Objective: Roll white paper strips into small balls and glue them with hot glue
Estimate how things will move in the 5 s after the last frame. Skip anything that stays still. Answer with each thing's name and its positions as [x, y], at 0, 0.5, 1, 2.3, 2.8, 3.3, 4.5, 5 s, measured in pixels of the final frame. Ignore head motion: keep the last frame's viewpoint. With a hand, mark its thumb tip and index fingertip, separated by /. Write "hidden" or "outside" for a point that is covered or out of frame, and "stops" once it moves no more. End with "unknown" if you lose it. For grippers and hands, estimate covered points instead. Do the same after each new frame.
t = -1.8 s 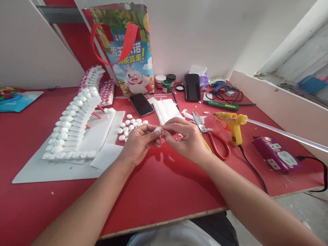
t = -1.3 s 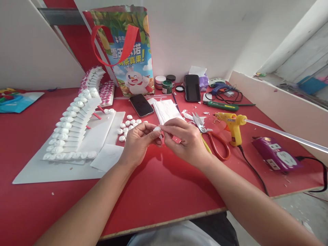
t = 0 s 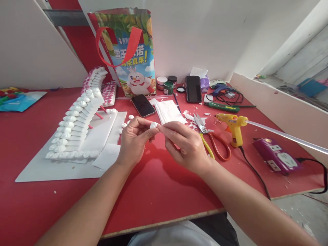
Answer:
small white paper ball: [154, 126] [155, 129] [153, 127] [157, 129] [158, 132] [156, 129] [159, 132] [161, 129]
left hand: [162, 127]/[151, 126] [166, 134]/[154, 130] [162, 131]/[150, 128] [165, 134]/[155, 130] [163, 133]/[158, 133] [164, 133]/[154, 130] [164, 134]/[157, 131] [165, 134]/[164, 125]
right hand: [169, 139]/[154, 130] [171, 137]/[157, 134] [173, 134]/[165, 134] [168, 135]/[158, 136] [162, 131]/[168, 136] [171, 129]/[173, 136] [163, 131]/[165, 131] [164, 130]/[167, 129]

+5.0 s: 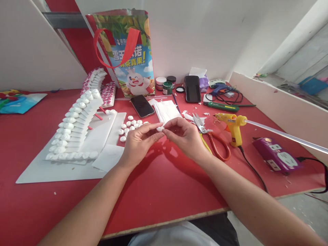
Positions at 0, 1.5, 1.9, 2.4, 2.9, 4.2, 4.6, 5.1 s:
small white paper ball: [160, 129] [161, 134] [160, 133] [161, 135] [158, 132] [153, 128] [155, 130] [155, 130]
yellow hot glue gun: [234, 124] [234, 124] [234, 124] [234, 124] [234, 124] [186, 131] [183, 132] [184, 133]
left hand: [164, 134]/[163, 125] [165, 133]/[164, 132] [163, 132]/[162, 132] [166, 135]/[164, 133] [160, 130]/[158, 131] [155, 127]/[153, 128] [158, 128]/[156, 130] [158, 127]/[156, 129]
right hand: [162, 131]/[166, 129] [167, 132]/[167, 137] [165, 132]/[165, 135] [166, 135]/[168, 139] [181, 135]/[189, 142] [176, 135]/[181, 149] [174, 136]/[183, 153] [176, 137]/[185, 155]

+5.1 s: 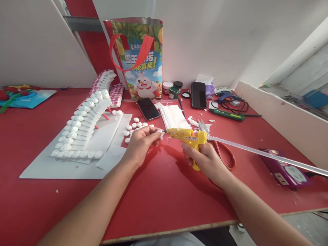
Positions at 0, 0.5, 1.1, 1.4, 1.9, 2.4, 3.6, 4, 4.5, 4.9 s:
small white paper ball: [161, 135] [161, 134] [159, 131] [158, 130] [162, 131] [163, 131] [164, 135] [164, 134] [167, 139] [165, 141]
yellow hot glue gun: [191, 139] [192, 140] [192, 140] [211, 133] [237, 130] stops
left hand: [164, 132]/[162, 133] [164, 132]/[161, 133] [162, 129]/[160, 130] [160, 128]/[159, 129] [163, 130]/[163, 129] [164, 131]/[165, 130] [165, 135]/[164, 135] [165, 134]/[164, 134] [168, 138]/[168, 138] [169, 140]/[168, 139]
right hand: [182, 143]/[190, 162] [182, 144]/[191, 163] [182, 145]/[191, 164] [200, 137]/[207, 149] [223, 130]/[237, 142] [227, 162]/[225, 143] [174, 142]/[163, 130] [174, 144]/[165, 125] [178, 145]/[164, 136] [179, 147]/[163, 138]

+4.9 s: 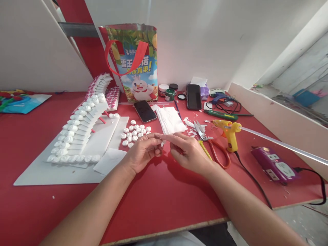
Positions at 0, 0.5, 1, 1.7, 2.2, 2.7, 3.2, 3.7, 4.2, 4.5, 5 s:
small white paper ball: [162, 142] [163, 139] [169, 141] [164, 139] [167, 141] [168, 137] [167, 138] [168, 138] [164, 134] [163, 135] [165, 138]
left hand: [165, 141]/[164, 140] [165, 138]/[167, 135] [170, 144]/[173, 138] [167, 143]/[168, 139] [168, 144]/[170, 141] [169, 139]/[169, 136] [168, 139]/[168, 136] [170, 142]/[171, 135] [165, 135]/[164, 133] [163, 133]/[163, 136] [165, 138]/[165, 135]
right hand: [175, 148]/[160, 139] [178, 127]/[186, 138] [173, 133]/[174, 135] [164, 143]/[168, 141] [167, 143]/[168, 143] [167, 139]/[169, 139] [162, 144]/[169, 140] [168, 138]/[173, 142] [173, 132]/[177, 139] [175, 133]/[176, 135] [169, 136]/[171, 139]

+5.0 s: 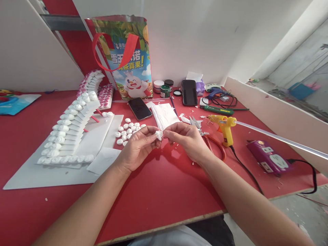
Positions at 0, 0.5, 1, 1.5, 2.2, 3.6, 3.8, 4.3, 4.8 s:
small white paper ball: [159, 135] [160, 137] [158, 135] [156, 130] [159, 133] [157, 132] [157, 131] [156, 131] [152, 128]
yellow hot glue gun: [224, 124] [224, 124] [224, 124] [225, 124] [205, 143] [200, 143] [220, 128] [230, 125] [229, 125]
left hand: [159, 134]/[159, 132] [161, 136]/[161, 134] [159, 135]/[160, 131] [156, 133]/[156, 130] [160, 134]/[159, 131] [158, 133]/[157, 130] [158, 132]/[156, 130] [156, 132]/[156, 130] [153, 130]/[153, 126]
right hand: [163, 132]/[165, 135] [165, 135]/[166, 138] [191, 137]/[199, 147] [214, 131]/[223, 136] [189, 148]/[193, 161] [189, 148]/[198, 164] [208, 136]/[218, 145] [222, 135]/[234, 140] [166, 133]/[156, 118]

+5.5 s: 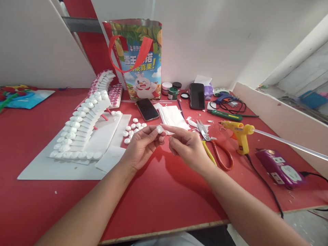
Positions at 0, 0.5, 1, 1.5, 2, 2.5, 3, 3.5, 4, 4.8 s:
small white paper ball: [160, 129] [161, 130] [160, 129] [162, 131] [164, 134] [165, 135] [167, 136] [166, 136] [162, 132] [161, 132]
left hand: [161, 130]/[161, 129] [163, 131]/[163, 131] [162, 131]/[161, 128] [163, 133]/[160, 129] [164, 134]/[165, 130] [169, 138]/[167, 135] [170, 138]/[172, 134] [169, 139]/[173, 133] [165, 132]/[163, 131] [164, 132]/[162, 134]
right hand: [172, 142]/[159, 126] [171, 143]/[162, 128] [169, 144]/[161, 125] [175, 142]/[165, 124] [176, 142]/[161, 129] [176, 132]/[172, 128] [166, 136]/[170, 138] [166, 138]/[170, 139] [175, 126]/[185, 134] [172, 128]/[174, 137]

